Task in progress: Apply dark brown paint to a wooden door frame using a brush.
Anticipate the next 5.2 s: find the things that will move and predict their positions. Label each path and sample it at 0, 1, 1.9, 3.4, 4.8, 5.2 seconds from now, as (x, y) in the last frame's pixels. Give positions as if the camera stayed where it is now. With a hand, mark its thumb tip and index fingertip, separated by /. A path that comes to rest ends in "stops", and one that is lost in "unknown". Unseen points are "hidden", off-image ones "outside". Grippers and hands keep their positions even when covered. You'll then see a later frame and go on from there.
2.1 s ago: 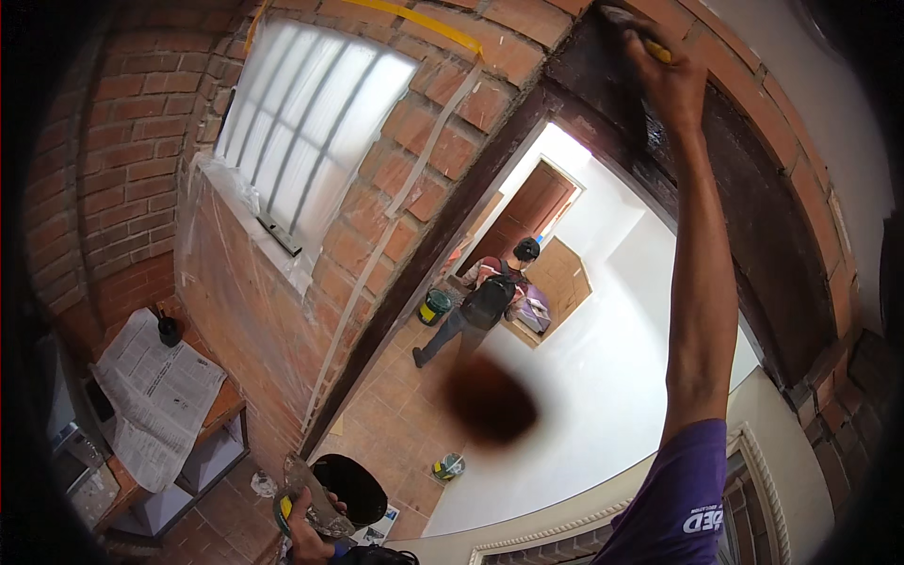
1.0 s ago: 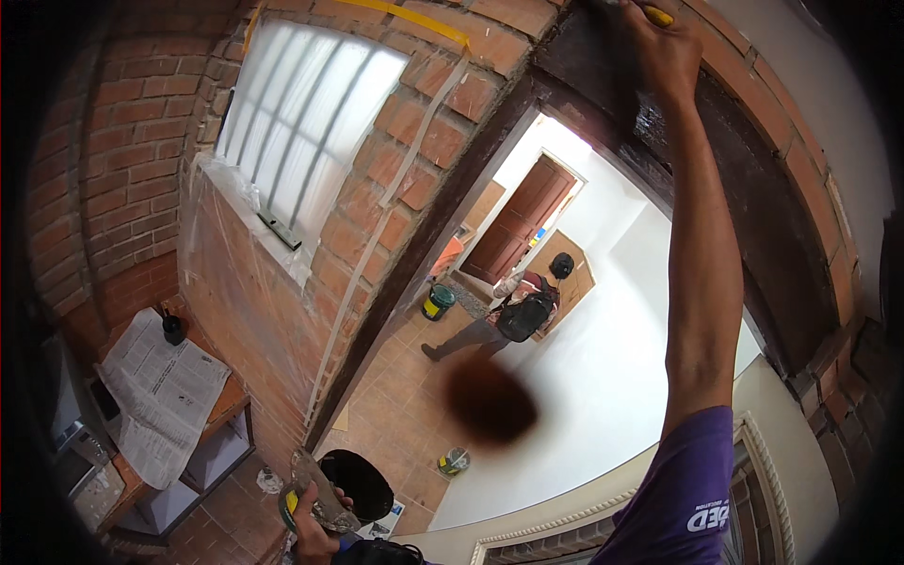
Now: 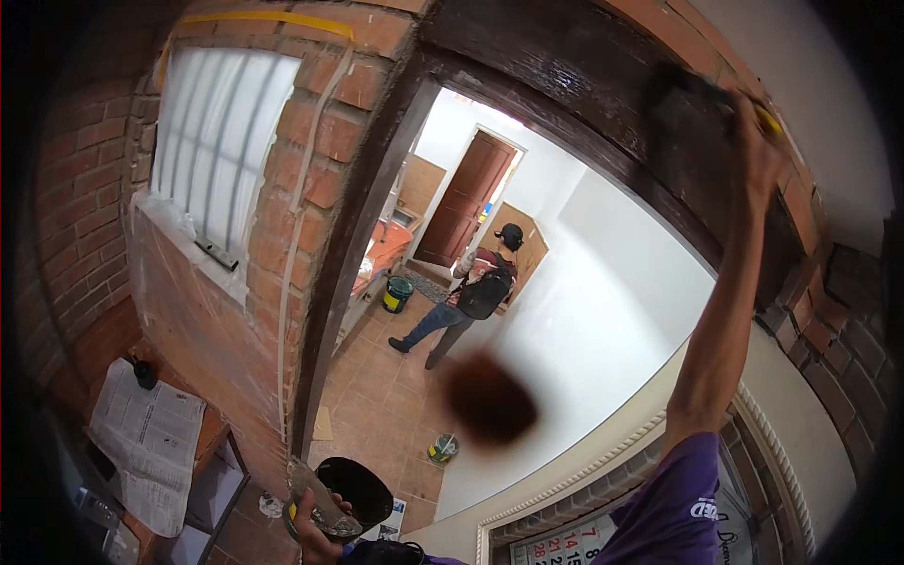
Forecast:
paintbrush with yellow-tipped handle: (715, 96) (634, 108) (676, 142) (787, 328) (607, 133) (511, 71)
black paint can with open metal lid: (340, 499) (364, 505) (362, 503) (394, 499) (382, 495) (358, 498)
left hand: (302, 496)/(323, 494) (321, 499)/(341, 501) (322, 492)/(343, 496) (349, 482)/(372, 488) (349, 485)/(366, 486) (328, 489)/(342, 489)
right hand: (739, 96)/(736, 94) (641, 122)/(636, 103) (679, 163)/(675, 154) (807, 328)/(794, 329) (644, 131)/(627, 129) (533, 65)/(528, 65)

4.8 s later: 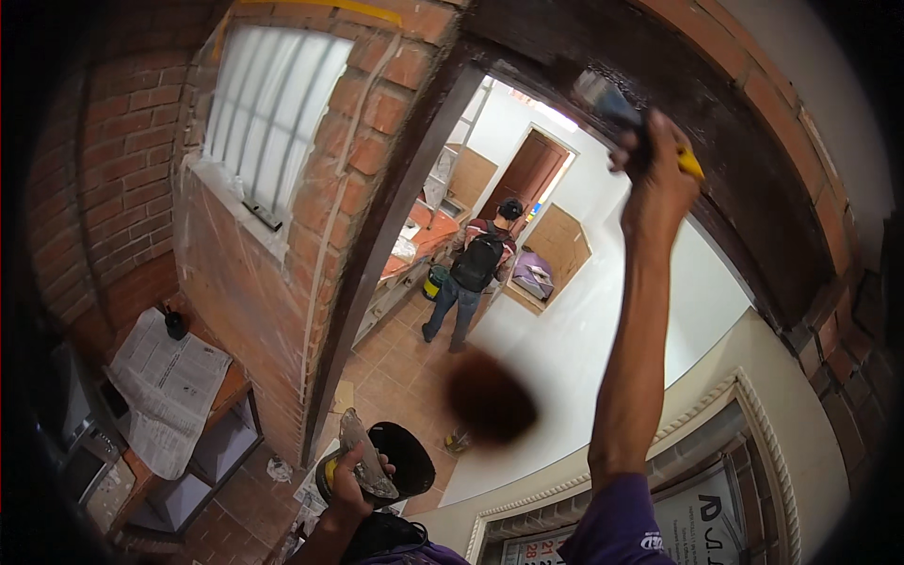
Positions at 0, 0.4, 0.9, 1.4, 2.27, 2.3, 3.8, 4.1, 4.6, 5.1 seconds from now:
paintbrush with yellow-tipped handle: (633, 120) (545, 59) (779, 214) (668, 138) (552, 426) (543, 431) (430, 482) (455, 488) (465, 486) (474, 482)
black paint can with open metal lid: (384, 460) (360, 459) (357, 455) (367, 455) (402, 451) (401, 452) (396, 472) (391, 470) stops
left hand: (354, 445)/(370, 449) (332, 445)/(346, 448) (324, 440)/(339, 445) (328, 430)/(349, 441) (355, 435)/(384, 443) (359, 433)/(387, 442) (362, 458)/(385, 458) (350, 455)/(378, 455) (346, 450)/(374, 445) (342, 447)/(371, 443)
right hand: (666, 118)/(653, 118) (564, 54)/(561, 55) (786, 193)/(785, 201) (679, 140)/(680, 143) (564, 440)/(574, 425) (554, 446)/(562, 431) (436, 491)/(435, 481) (464, 496)/(463, 488) (478, 492)/(480, 487) (490, 490)/(493, 487)

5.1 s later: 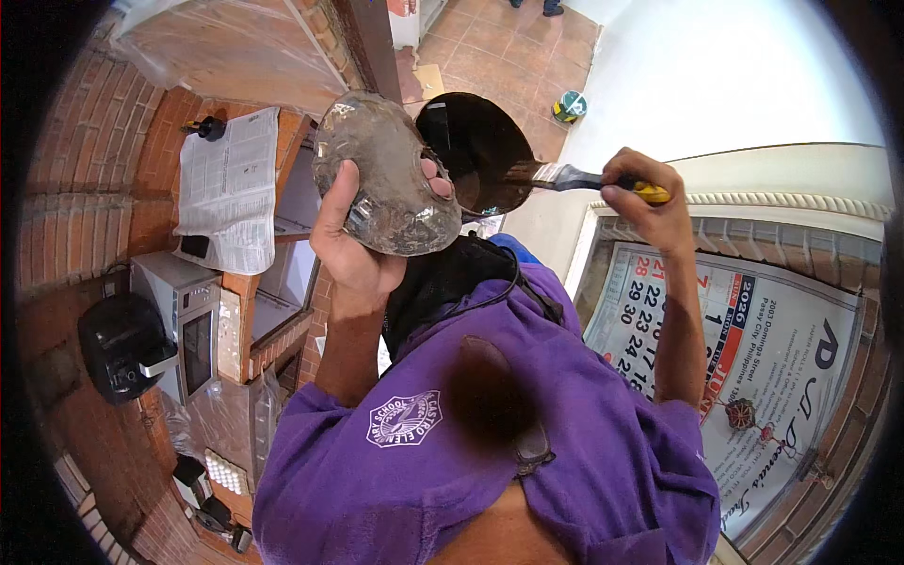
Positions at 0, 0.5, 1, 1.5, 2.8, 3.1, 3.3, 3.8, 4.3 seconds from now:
paintbrush with yellow-tipped handle: (582, 179) (599, 194) (620, 194) hidden hidden hidden hidden hidden hidden
black paint can with open metal lid: (427, 165) (430, 157) (433, 150) (429, 145) (380, 153) (382, 152) (388, 149) (410, 146) (415, 148)
right hand: (606, 196)/(611, 191) (627, 205)/(629, 202) (643, 197)/(643, 191) unknown

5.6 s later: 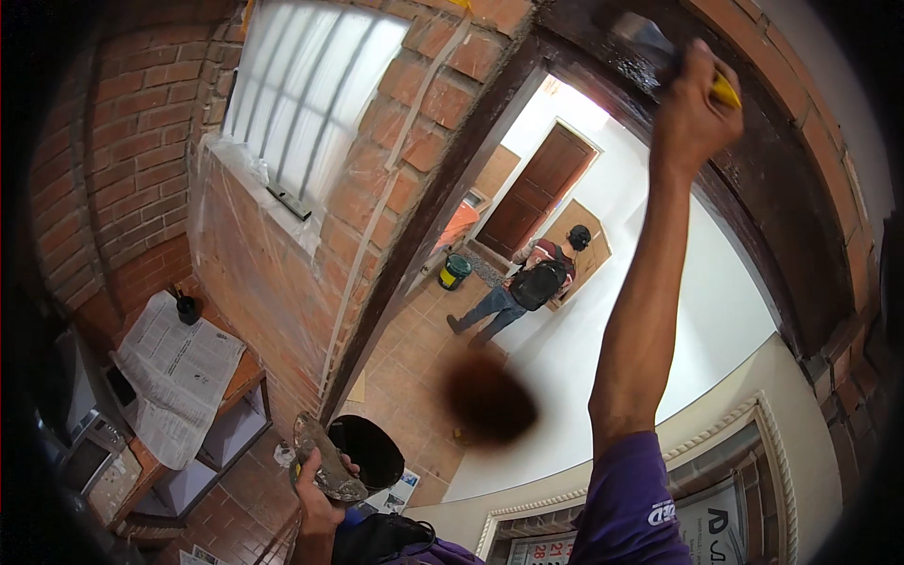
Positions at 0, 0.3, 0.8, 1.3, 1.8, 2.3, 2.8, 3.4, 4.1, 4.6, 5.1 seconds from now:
paintbrush with yellow-tipped handle: (664, 54) (700, 105) (723, 127) (840, 339) (830, 390) (812, 368) (811, 359) (795, 257) (820, 344) (831, 372) (841, 324)
black paint can with open metal lid: (352, 456) (350, 458) (361, 459) (391, 462) (421, 466) (440, 471) stops
left hand: (313, 450)/(331, 450) (313, 451)/(332, 452) (319, 448)/(340, 448) (344, 440)/(369, 448) (374, 440)/(401, 449) (395, 440)/(423, 450) (394, 441)/(421, 450) (402, 445)/(421, 453) (401, 444)/(423, 455) (396, 441)/(422, 453) (405, 446)/(422, 456)
right hand: (699, 49)/(685, 55) (733, 92)/(720, 97) (760, 126)/(746, 133) (857, 354)/(847, 351) (841, 399)/(835, 397) (813, 366)/(814, 366) (820, 359)/(817, 359) (816, 273)/(804, 263) (838, 349)/(827, 348) (843, 372)/(835, 372) (849, 324)/(847, 326)

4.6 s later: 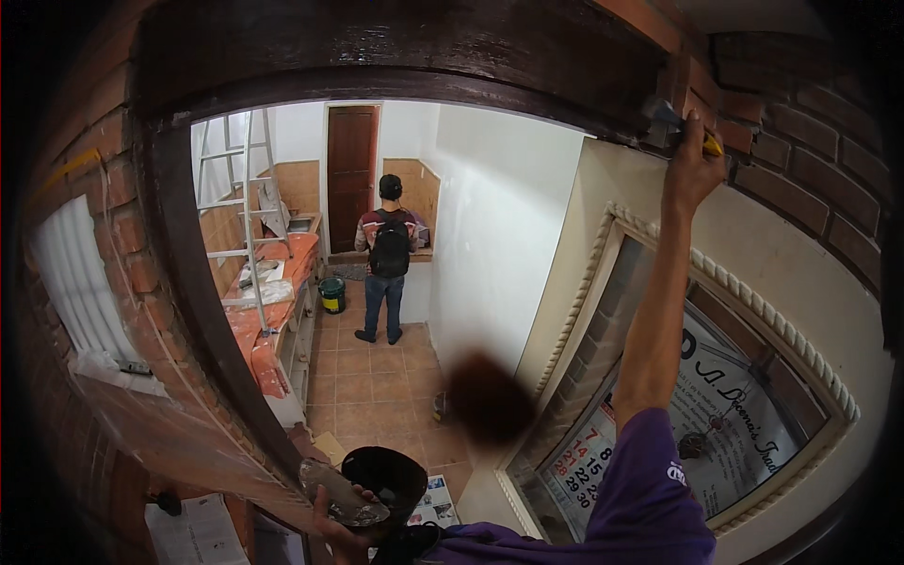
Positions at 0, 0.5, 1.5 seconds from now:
paintbrush with yellow-tipped handle: (675, 124) (645, 70) (654, 46)
right hand: (693, 113)/(682, 120) (655, 62)/(659, 67) (670, 34)/(664, 39)

